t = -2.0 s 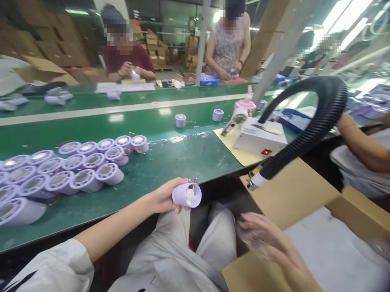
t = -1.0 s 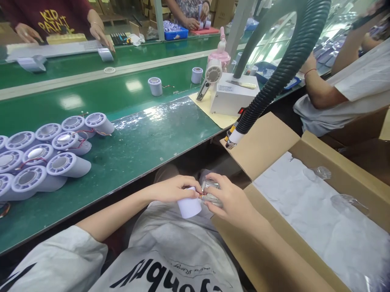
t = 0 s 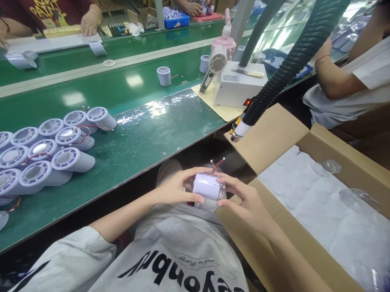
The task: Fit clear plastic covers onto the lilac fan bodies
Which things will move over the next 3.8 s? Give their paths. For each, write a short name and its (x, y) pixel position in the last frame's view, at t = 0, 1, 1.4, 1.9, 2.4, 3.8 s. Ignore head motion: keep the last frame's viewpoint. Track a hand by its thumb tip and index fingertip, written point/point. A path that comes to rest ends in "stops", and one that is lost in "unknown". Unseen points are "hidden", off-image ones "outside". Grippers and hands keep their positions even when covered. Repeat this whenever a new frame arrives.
lilac fan body: (207, 187) (208, 192) (222, 159) (225, 153) (215, 185) (214, 193)
clear plastic cover: (212, 189) (214, 194) (228, 162) (231, 156) (220, 188) (217, 194)
left hand: (206, 204)/(213, 171) (203, 212)/(215, 176) (219, 167)/(222, 147) (221, 162)/(223, 144) (206, 206)/(225, 173) (207, 213)/(221, 176)
right hand: (216, 199)/(214, 181) (224, 186)/(217, 184) (232, 168)/(229, 159) (232, 163)/(231, 154) (228, 193)/(224, 178) (224, 206)/(219, 179)

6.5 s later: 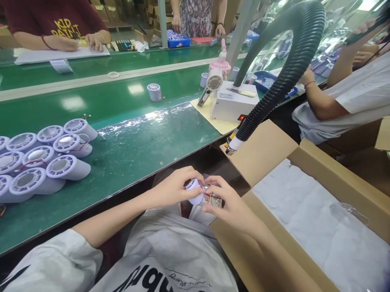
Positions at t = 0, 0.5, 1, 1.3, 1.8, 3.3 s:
lilac fan body: (195, 192) (202, 193) (201, 196) (202, 198) (202, 200) (213, 177)
clear plastic cover: (213, 199) (207, 195) (208, 199) (208, 200) (209, 203) (216, 180)
left hand: (203, 191)/(205, 187) (203, 210)/(210, 183) (199, 217)/(209, 180) (198, 220)/(210, 183) (196, 222)/(210, 182) (211, 185)/(215, 163)
right hand: (204, 203)/(204, 202) (215, 187)/(218, 197) (209, 211)/(210, 189) (211, 210)/(212, 190) (218, 196)/(212, 192) (214, 192)/(223, 179)

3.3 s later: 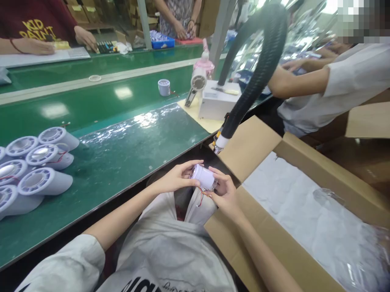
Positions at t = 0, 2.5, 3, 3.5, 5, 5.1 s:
lilac fan body: (204, 177) (102, 69) (145, 98) stops
lilac fan body: (59, 139) (59, 139) (62, 141) (173, 180) (197, 200) (198, 200)
clear plastic cover: (207, 179) (102, 69) (145, 98) stops
clear plastic cover: hidden hidden hidden (201, 189) (202, 202) (203, 201)
left hand: (201, 185)/(205, 163) (108, 79)/(107, 79) (77, 141)/(54, 141) (171, 160)/(178, 173) (192, 222)/(204, 181) (193, 223)/(204, 182)

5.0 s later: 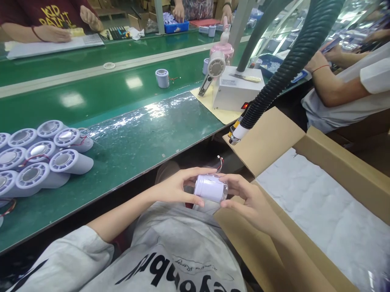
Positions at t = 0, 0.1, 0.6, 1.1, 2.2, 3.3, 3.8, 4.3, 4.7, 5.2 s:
lilac fan body: (209, 189) (210, 189) (212, 191) (214, 192) (211, 193) (136, 83) stops
lilac fan body: (73, 140) (73, 140) (73, 140) (73, 140) (73, 140) (73, 140) (68, 141) (148, 162) (188, 197) (190, 195)
clear plastic cover: (214, 191) (216, 191) (216, 193) (219, 194) (213, 196) (136, 83) stops
clear plastic cover: hidden hidden hidden hidden hidden hidden hidden (217, 191) (210, 187) (211, 189)
left hand: (205, 209)/(218, 171) (206, 210)/(218, 171) (206, 212)/(220, 174) (207, 212)/(221, 176) (205, 208)/(216, 173) (111, 102)/(103, 103) (73, 151)/(78, 134) (139, 133)/(154, 153) (188, 160)/(199, 193) (196, 189)/(202, 190)
right hand: (220, 199)/(217, 181) (220, 199)/(218, 180) (225, 190)/(219, 182) (229, 178)/(218, 194) (219, 204)/(214, 183) unknown

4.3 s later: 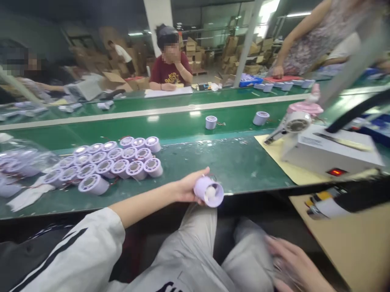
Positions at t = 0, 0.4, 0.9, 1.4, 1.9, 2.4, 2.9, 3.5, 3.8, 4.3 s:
lilac fan body: (208, 191) (247, 255) (246, 252) (257, 248) (262, 248) (267, 255) (266, 255) (265, 260) (265, 260) (270, 263)
clear plastic cover: (283, 269) (262, 254) (262, 258) (261, 257) (262, 255) (265, 261) (265, 262) (265, 265) stops
left hand: (208, 162)/(213, 184) (253, 210)/(254, 255) (251, 247)/(258, 253) (254, 273)/(267, 239) (256, 267)/(268, 231) (255, 279)/(276, 240) (255, 279)/(280, 241) (255, 280)/(281, 249) (262, 282)/(280, 246) (263, 288)/(284, 244)
right hand: (264, 269)/(256, 240) (262, 264)/(251, 234) (262, 270)/(256, 259) (275, 251)/(286, 276) (270, 275)/(271, 250) (279, 279)/(279, 251) (291, 267)/(278, 252) (285, 246)/(263, 266) (295, 251)/(259, 267) outside/(285, 253)

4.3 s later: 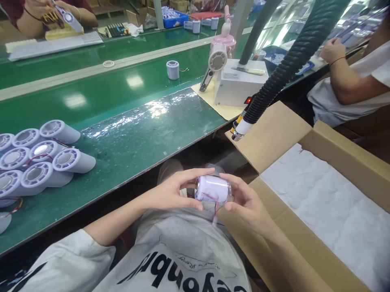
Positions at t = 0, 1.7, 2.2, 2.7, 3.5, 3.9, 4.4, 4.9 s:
lilac fan body: (213, 189) (139, 76) stops
lilac fan body: (74, 161) hidden (60, 163) (155, 175) (197, 183) (197, 185) (199, 189) (201, 192)
clear plastic cover: (216, 190) (139, 76) stops
clear plastic cover: hidden hidden hidden (220, 186) (205, 185) (206, 187) (207, 191) (208, 194)

